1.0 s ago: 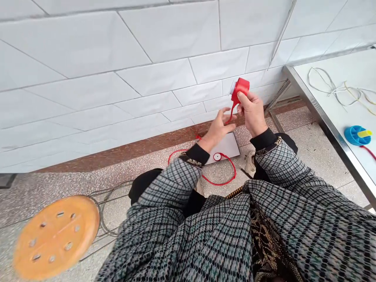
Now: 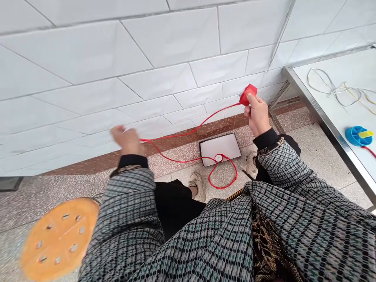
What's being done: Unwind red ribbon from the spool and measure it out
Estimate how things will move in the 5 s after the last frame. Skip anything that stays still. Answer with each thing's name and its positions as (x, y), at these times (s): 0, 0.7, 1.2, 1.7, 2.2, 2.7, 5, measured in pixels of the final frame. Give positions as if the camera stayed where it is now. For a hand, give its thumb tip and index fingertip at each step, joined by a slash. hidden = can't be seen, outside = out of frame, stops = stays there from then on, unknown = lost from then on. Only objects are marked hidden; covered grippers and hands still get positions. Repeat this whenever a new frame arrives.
red ribbon spool: (248, 94) (221, 100) (220, 102) (220, 104) (221, 105) (221, 108) (287, 98)
left hand: (144, 119)/(142, 125) (219, 116)/(215, 113) (217, 113)/(217, 117) (219, 112)/(217, 115) (223, 117)/(221, 117) (224, 117)/(222, 125) unknown
right hand: (243, 86)/(246, 99) (216, 103)/(217, 107) (214, 102)/(218, 109) (215, 105)/(217, 110) (216, 104)/(219, 110) (216, 103)/(221, 112) (288, 91)/(290, 104)

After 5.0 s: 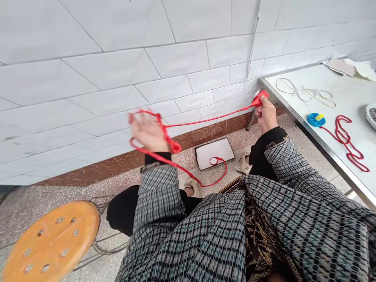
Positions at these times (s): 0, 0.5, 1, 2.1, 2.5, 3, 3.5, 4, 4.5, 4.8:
red ribbon spool: (260, 97) (256, 99) (248, 90) (207, 106) (212, 111) (214, 112) (213, 119) (213, 126) (208, 117) (219, 110)
right hand: (260, 92)/(263, 101) (254, 93)/(258, 103) (243, 86)/(244, 94) (206, 107)/(207, 110) (212, 109)/(213, 111) (216, 107)/(217, 108) (216, 114)/(217, 113) (212, 119)/(216, 121) (209, 112)/(212, 117) (216, 107)/(221, 112)

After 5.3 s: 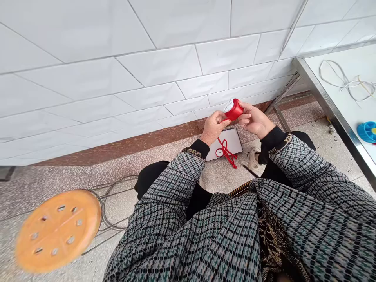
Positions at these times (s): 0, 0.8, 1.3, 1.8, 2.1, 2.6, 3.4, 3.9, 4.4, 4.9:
red ribbon spool: (233, 109) (225, 111) (237, 106) (230, 112) (229, 118) (226, 112) (232, 109) (228, 117) (227, 114) (229, 111)
left hand: (231, 122)/(227, 116) (234, 121)/(226, 110) (236, 121)/(231, 123) (232, 124)/(224, 103) (232, 132)/(230, 107) (230, 124)/(225, 103) (231, 120)/(223, 109) (232, 130)/(227, 103) (230, 126)/(224, 105) (233, 120)/(223, 103)
right hand: (237, 104)/(238, 104) (225, 107)/(230, 117) (238, 99)/(242, 104) (235, 107)/(235, 107) (232, 112)/(234, 113) (228, 104)/(227, 111) (234, 101)/(234, 101) (230, 110)/(231, 111) (227, 108)/(229, 114) (228, 102)/(231, 108)

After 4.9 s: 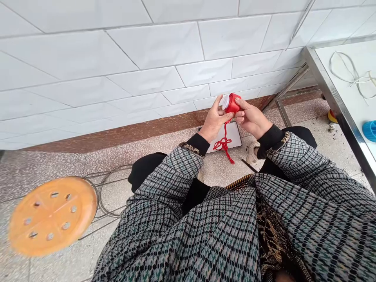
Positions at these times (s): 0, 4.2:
red ribbon spool: (231, 103) (280, 71)
right hand: (231, 93)/(233, 99) (273, 67)/(275, 77)

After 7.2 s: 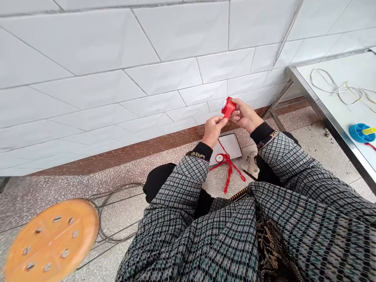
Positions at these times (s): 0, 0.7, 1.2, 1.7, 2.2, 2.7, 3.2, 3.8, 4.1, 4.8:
red ribbon spool: (229, 107) (228, 112) (227, 107) (234, 108) (231, 114) (230, 120) (229, 114) (236, 111) (234, 112) (234, 114)
left hand: (230, 118)/(225, 122) (230, 122)/(219, 127) (229, 113)/(220, 122) (234, 121)/(229, 129) (231, 123)/(226, 134) (230, 131)/(217, 135) (228, 120)/(224, 129) (237, 127)/(233, 128) (232, 131)/(231, 128) (236, 122)/(230, 133)
right hand: (230, 100)/(231, 102) (231, 105)/(233, 108) (226, 103)/(229, 108) (234, 102)/(238, 106) (233, 107)/(236, 108) (233, 112)/(235, 115) (226, 109)/(232, 116) (235, 107)/(235, 112) stops

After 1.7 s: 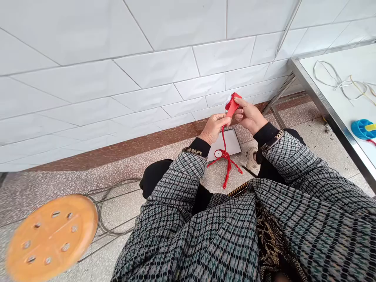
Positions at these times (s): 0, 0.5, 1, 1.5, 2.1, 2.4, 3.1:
red ribbon spool: (233, 103) (230, 109) (228, 115) (227, 109) (235, 106) (233, 107) (232, 109)
left hand: (233, 116)/(227, 124) (229, 119)/(224, 129) (228, 127)/(215, 131) (226, 115)/(222, 125) (235, 122)/(232, 124) (231, 126)/(230, 124) (235, 118)/(229, 129)
right hand: (233, 96)/(237, 101) (232, 102)/(234, 103) (232, 107)/(234, 111) (224, 103)/(230, 112) (234, 102)/(234, 107) stops

